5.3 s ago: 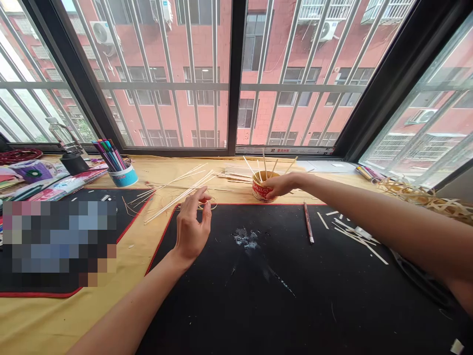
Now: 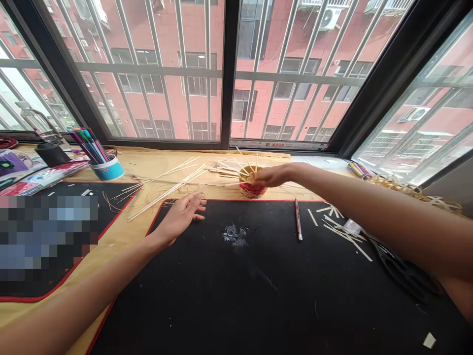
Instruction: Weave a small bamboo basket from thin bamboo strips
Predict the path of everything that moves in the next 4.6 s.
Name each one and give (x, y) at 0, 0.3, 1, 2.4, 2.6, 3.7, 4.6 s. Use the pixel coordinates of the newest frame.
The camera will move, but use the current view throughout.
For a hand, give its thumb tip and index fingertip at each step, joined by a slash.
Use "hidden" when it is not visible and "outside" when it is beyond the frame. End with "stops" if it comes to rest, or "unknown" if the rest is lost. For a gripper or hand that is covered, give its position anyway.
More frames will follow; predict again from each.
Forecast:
left hand: (204, 192)/(206, 195) (205, 206)/(206, 199) (195, 286)/(192, 247) (195, 206)/(197, 210) (196, 206)/(199, 209) (244, 255)/(252, 245) (235, 252)/(254, 250)

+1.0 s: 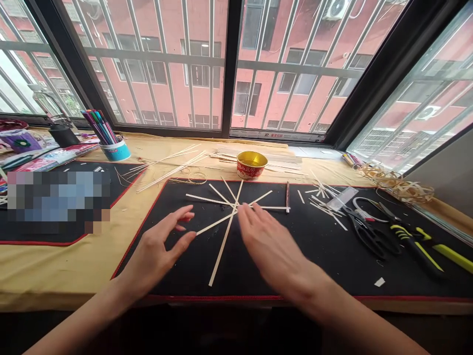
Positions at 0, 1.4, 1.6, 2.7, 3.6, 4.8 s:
left hand: (194, 231)/(191, 208) (195, 182)/(196, 186) (196, 182)/(198, 185) (235, 219)/(243, 215) (228, 218)/(245, 217) (232, 217)/(244, 201)
right hand: (253, 232)/(240, 215) (287, 219)/(280, 220) (303, 223)/(297, 224) (265, 213)/(262, 214) (282, 197)/(287, 204) (258, 197)/(262, 195)

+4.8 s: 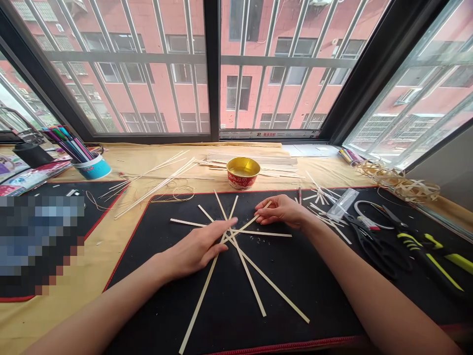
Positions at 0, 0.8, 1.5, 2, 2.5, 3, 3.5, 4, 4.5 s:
left hand: (224, 244)/(237, 223) (205, 243)/(238, 222) (207, 244)/(236, 217) (234, 264)/(239, 243) (230, 257)/(240, 240) (226, 240)/(239, 230) (238, 278)/(245, 245) (238, 278)/(248, 246) (240, 280)/(250, 246)

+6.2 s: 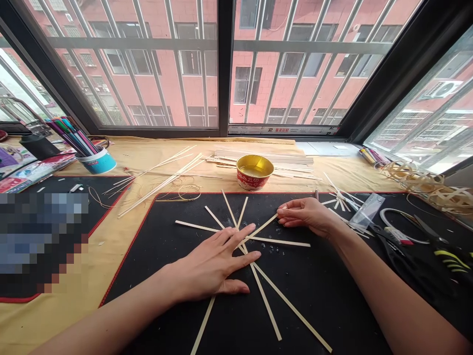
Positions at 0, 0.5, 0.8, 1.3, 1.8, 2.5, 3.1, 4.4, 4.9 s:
right hand: (273, 213)/(279, 212) (271, 214)/(278, 210) (272, 214)/(279, 210) (272, 213)/(280, 209) (273, 213)/(280, 209) (278, 201)/(284, 205) (217, 192)/(219, 189) (213, 189)/(216, 188) (213, 188)/(216, 186)

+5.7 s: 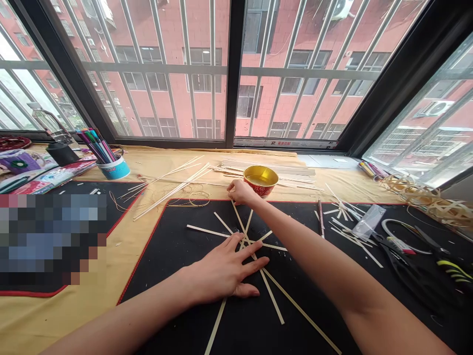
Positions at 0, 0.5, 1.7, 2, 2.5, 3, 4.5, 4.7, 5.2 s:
left hand: (260, 298)/(267, 260) (260, 295)/(269, 259) (210, 231)/(212, 241) (211, 232)/(210, 243) (209, 231)/(208, 241) (207, 230)/(207, 240) (206, 274)/(217, 276) (222, 309)/(224, 302) (213, 318)/(220, 303)
right hand: (223, 194)/(227, 191) (249, 226)/(242, 204) (246, 277)/(234, 245) (246, 278)/(235, 246) (245, 278)/(235, 245) (245, 278)/(235, 246) (247, 275)/(238, 241) (248, 272)/(237, 241) (249, 271)/(237, 237)

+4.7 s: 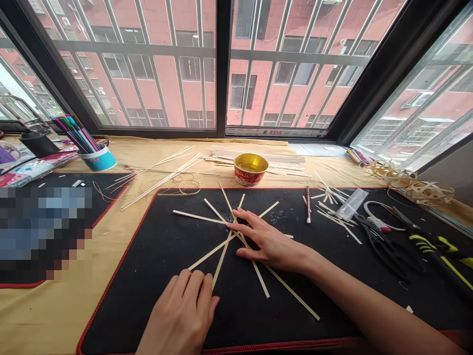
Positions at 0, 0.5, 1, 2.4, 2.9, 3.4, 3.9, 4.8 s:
left hand: (209, 289)/(213, 283) (201, 298)/(209, 284) unknown
right hand: (236, 254)/(227, 227) (237, 254)/(226, 223) (236, 254)/(226, 225) (236, 255)/(226, 226) (235, 255)/(225, 227) (236, 257)/(234, 204) (300, 204)/(294, 199) (287, 201)/(287, 195)

